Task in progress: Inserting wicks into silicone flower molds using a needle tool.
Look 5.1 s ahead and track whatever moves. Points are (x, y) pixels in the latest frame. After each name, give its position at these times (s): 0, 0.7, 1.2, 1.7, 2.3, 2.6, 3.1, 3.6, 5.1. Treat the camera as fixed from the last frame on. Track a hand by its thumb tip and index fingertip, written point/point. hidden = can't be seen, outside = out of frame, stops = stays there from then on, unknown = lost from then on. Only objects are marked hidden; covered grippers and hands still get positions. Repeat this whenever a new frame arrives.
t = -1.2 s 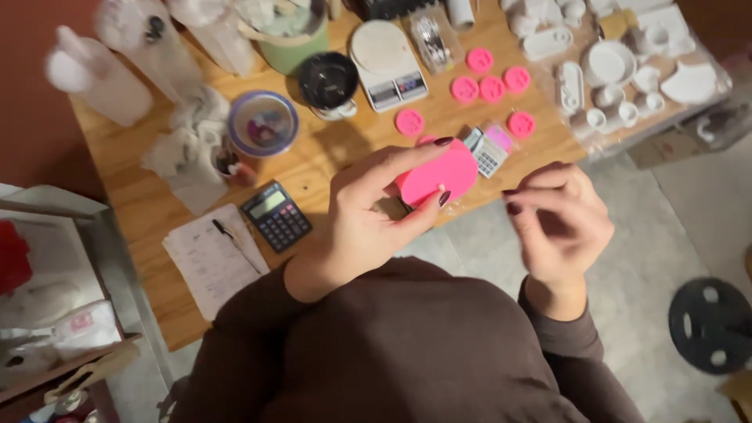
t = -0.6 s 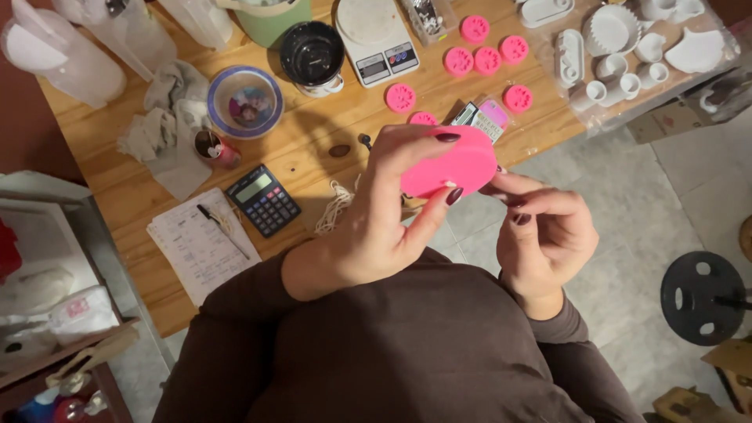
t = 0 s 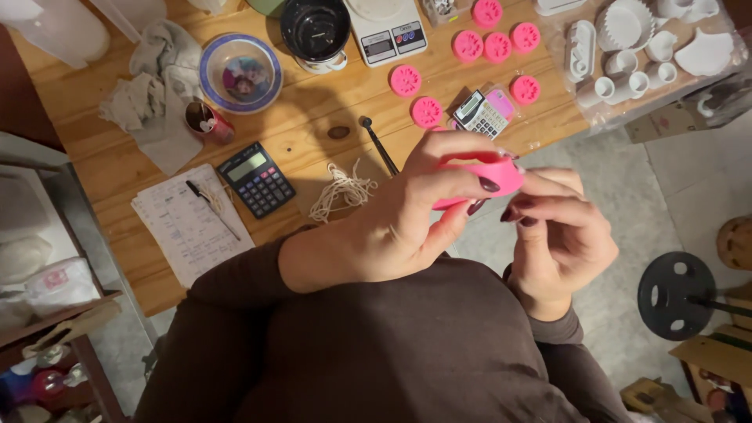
large pink silicone flower mold: (479, 180) (468, 174) (484, 196) (482, 193) (457, 165) (455, 172) (459, 177) (448, 169) (445, 167)
left hand: (474, 203)/(482, 174) (469, 202)/(475, 176) (474, 224)/(483, 204) (471, 219)/(478, 199) (453, 186)/(462, 163) (449, 196)/(461, 158) (443, 199)/(464, 171) (443, 192)/(452, 162) (442, 193)/(444, 156)
right hand: (523, 204)/(531, 202) (519, 206)/(532, 212) (494, 201)/(516, 207) (509, 202)/(520, 195) (496, 192)/(496, 177) (504, 194)/(503, 179) (496, 191)/(503, 182) (487, 191)/(490, 184) (479, 181)/(491, 177)

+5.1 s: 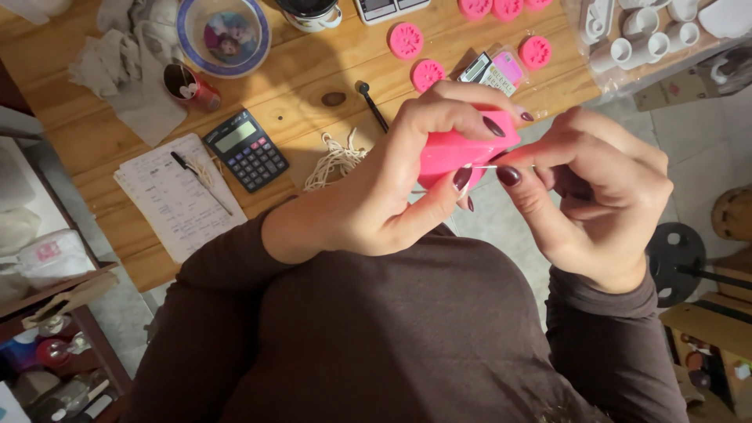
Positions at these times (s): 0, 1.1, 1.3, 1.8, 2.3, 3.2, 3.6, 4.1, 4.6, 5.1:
large pink silicone flower mold: (468, 146) (470, 149) (486, 168) (476, 153) (473, 143) (472, 147) (469, 153) (472, 145) (470, 142) (466, 138)
thin metal needle: (486, 167) hidden hidden (532, 178) (530, 173) (529, 167) (526, 179) (530, 176) (528, 170) (521, 178)
left hand: (461, 174)/(470, 134) (464, 162)/(470, 125) (478, 194)/(502, 166) (437, 186)/(456, 159) (451, 170)/(459, 149) (438, 157)/(465, 136) (444, 154)/(457, 141) (449, 138)/(452, 121) (433, 132)/(447, 119) (442, 145)/(454, 126)
right hand: (503, 162)/(516, 157) (544, 162)/(545, 162) (551, 185)/(518, 160) (505, 180)/(495, 167) (491, 176)/(488, 151) (496, 180)/(484, 155) (478, 191)/(480, 166) (489, 184)/(481, 153) (495, 180)/(481, 152) (479, 182)/(479, 152)

